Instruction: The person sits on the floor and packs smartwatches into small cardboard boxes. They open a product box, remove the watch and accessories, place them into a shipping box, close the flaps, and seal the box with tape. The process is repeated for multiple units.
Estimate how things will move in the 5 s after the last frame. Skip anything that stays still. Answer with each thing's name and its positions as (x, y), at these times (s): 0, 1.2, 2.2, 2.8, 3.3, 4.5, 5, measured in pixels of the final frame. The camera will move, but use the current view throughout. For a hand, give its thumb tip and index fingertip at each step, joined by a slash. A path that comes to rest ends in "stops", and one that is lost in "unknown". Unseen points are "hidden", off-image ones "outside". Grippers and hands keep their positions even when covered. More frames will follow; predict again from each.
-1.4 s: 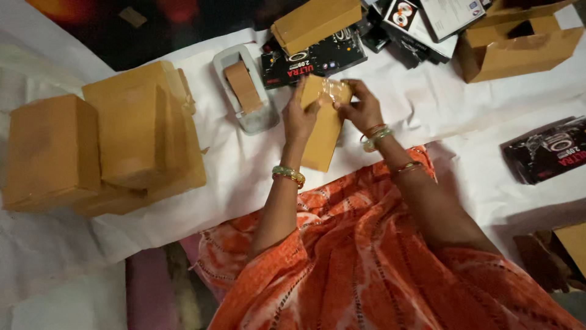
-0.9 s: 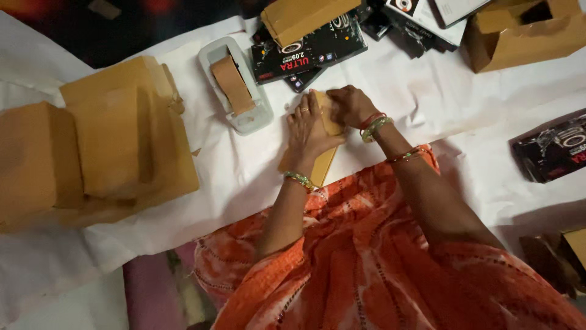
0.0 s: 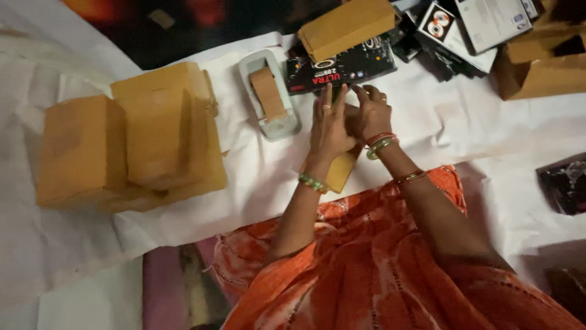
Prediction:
small closed brown cardboard box: (341, 151) (336, 139) (341, 134) (349, 107) (330, 121) (336, 124) (341, 122)
strip of brown tape: hidden (282, 125) (395, 96) (380, 88) (340, 97) (339, 101) hidden
left hand: (356, 139)/(343, 87) (264, 121)/(271, 96) (363, 132)/(328, 81) (352, 110)/(347, 86) (327, 109)/(327, 94) (344, 110)/(329, 103) (345, 103)/(332, 107)
right hand: (349, 113)/(355, 86) (283, 132)/(288, 133) (387, 95)/(390, 94) (382, 86)/(387, 81) (347, 112)/(350, 108) (347, 106)/(348, 93) (349, 107)/(360, 104)

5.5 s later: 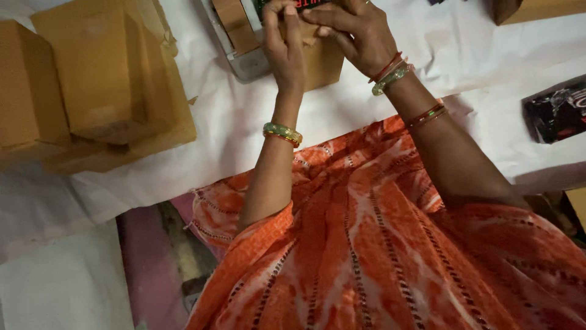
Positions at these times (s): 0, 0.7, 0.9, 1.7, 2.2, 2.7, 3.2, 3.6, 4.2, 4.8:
small closed brown cardboard box: (318, 48) (313, 51) (317, 43) (356, 44) (351, 45) (345, 57) (326, 66) (324, 70) (328, 86) (49, 78)
left hand: (290, 12)/(293, 4) (303, 46)/(293, 17) (299, 63)/(250, 26) (356, 32)/outside (339, 23)/outside (293, 57)/(293, 37) (307, 81)/(281, 61) (302, 79)/(274, 63) (303, 88)/(281, 75) (34, 112)/outside
right hand: (321, 33)/(313, 12) (323, 35)/(319, 9) (338, 16)/outside (397, 23)/(386, 20) (361, 30)/(361, 8) (318, 79)/(318, 67) (322, 80)/(321, 53) (336, 55)/(366, 26) (391, 47)/(391, 41) (366, 61)/(375, 47)

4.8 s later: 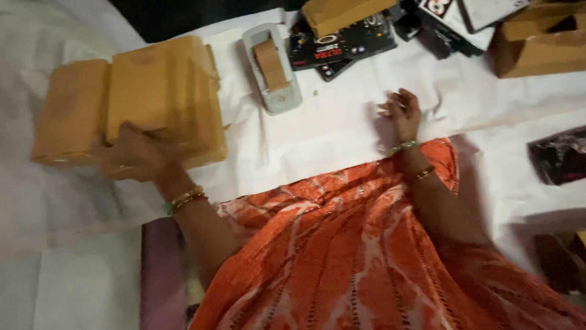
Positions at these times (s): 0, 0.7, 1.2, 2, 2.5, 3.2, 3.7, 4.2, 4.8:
small closed brown cardboard box: (139, 96) (153, 97) stops
open brown cardboard box: (542, 42) (580, 30) (549, 71) (490, 83) stops
black ULTRA watch box lid: (342, 42) (342, 42) (342, 42) (350, 47) (341, 67) (344, 97) (355, 110) (358, 106) (393, 90)
left hand: (130, 120)/(93, 130) (336, 118)/(335, 113) (334, 120)/(334, 116) (336, 119)/(335, 115) (333, 115)/(331, 111) (328, 116)/(323, 105) (338, 117)/(340, 116) stops
right hand: (392, 100)/(401, 89) (510, 45)/(552, 25) (518, 69)/(536, 81) (375, 50)/(382, 53) (369, 81)/(375, 82) (349, 134)/(357, 91) (360, 140)/(368, 111) (369, 134)/(370, 111) (388, 124)/(404, 91)

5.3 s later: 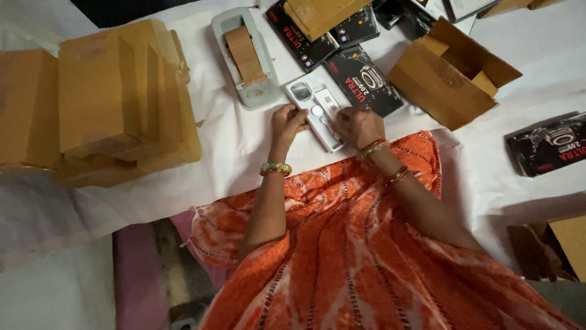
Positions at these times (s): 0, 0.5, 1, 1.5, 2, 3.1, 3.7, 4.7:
white watch box tray: (321, 110) (322, 112) (319, 114) (318, 111) (316, 111) (318, 92) stops
smartwatch body: (300, 91) (300, 91) (303, 95) (298, 92) (302, 81) (356, 71) (303, 97) (285, 110)
white paper leaflet: (331, 105) (342, 91) hidden hidden hidden (318, 88) hidden (362, 56)
left hand: (305, 110)/(305, 109) (306, 111)/(304, 110) (307, 115)/(303, 111) (305, 111)/(303, 109) (303, 109)/(301, 108) (285, 96)/(283, 92) (271, 87)/(293, 84) (268, 97)/(278, 87)
right hand: (334, 121)/(340, 114) (355, 98)/(355, 94) (309, 106)/(300, 91) (305, 99)/(293, 91) (307, 77)/(301, 66) (382, 52)/(339, 44) (307, 81)/(311, 52) (367, 56)/(377, 40)

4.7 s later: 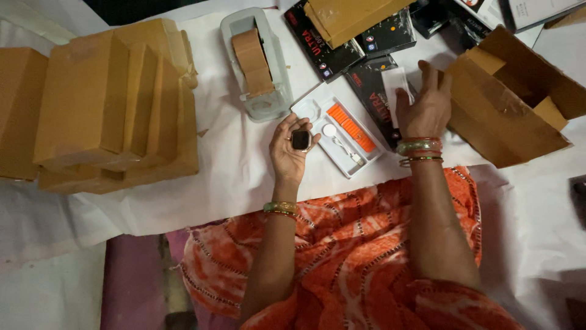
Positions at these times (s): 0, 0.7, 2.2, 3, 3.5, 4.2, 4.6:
white paper leaflet: (396, 92) (403, 105) stops
long orange strap half: (352, 127) (344, 122) (349, 109) (381, 96) (350, 117) (349, 128) (349, 128)
orange strap half with buckle: (352, 127) (342, 119) (344, 98) (349, 96) (325, 96) (322, 95) (347, 84)
right hand: (402, 89)/(416, 71) (338, 137)/(338, 136) (356, 103)/(355, 105) (376, 97)/(370, 93) (362, 122)/(364, 117) (340, 113)/(332, 92) (360, 84)/(359, 78)

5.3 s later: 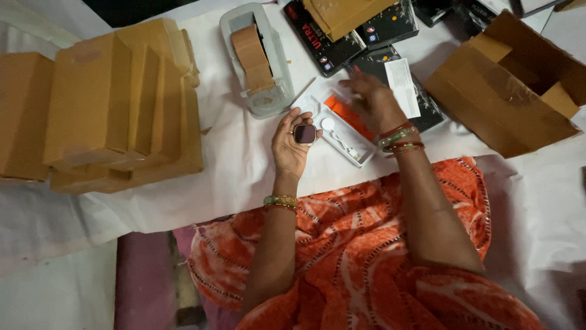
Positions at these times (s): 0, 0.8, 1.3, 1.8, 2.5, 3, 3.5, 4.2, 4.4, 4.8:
smartwatch body: (305, 134) (307, 134) (326, 107) (344, 101) (321, 101) (314, 106) stops
orange strap half with buckle: (348, 113) (348, 113) (348, 113) (348, 113) (348, 113) (348, 113) (347, 109) (346, 104) (345, 104) (348, 87)
right hand: (353, 102)/(342, 88) (312, 147)/(305, 124) (337, 94)/(322, 102) (358, 79)/(335, 73) (324, 106)/(323, 93) (324, 113)/(328, 106) (328, 113)/(317, 106) (363, 114)/(360, 105) (353, 115)/(354, 104) (362, 87)/(360, 90)

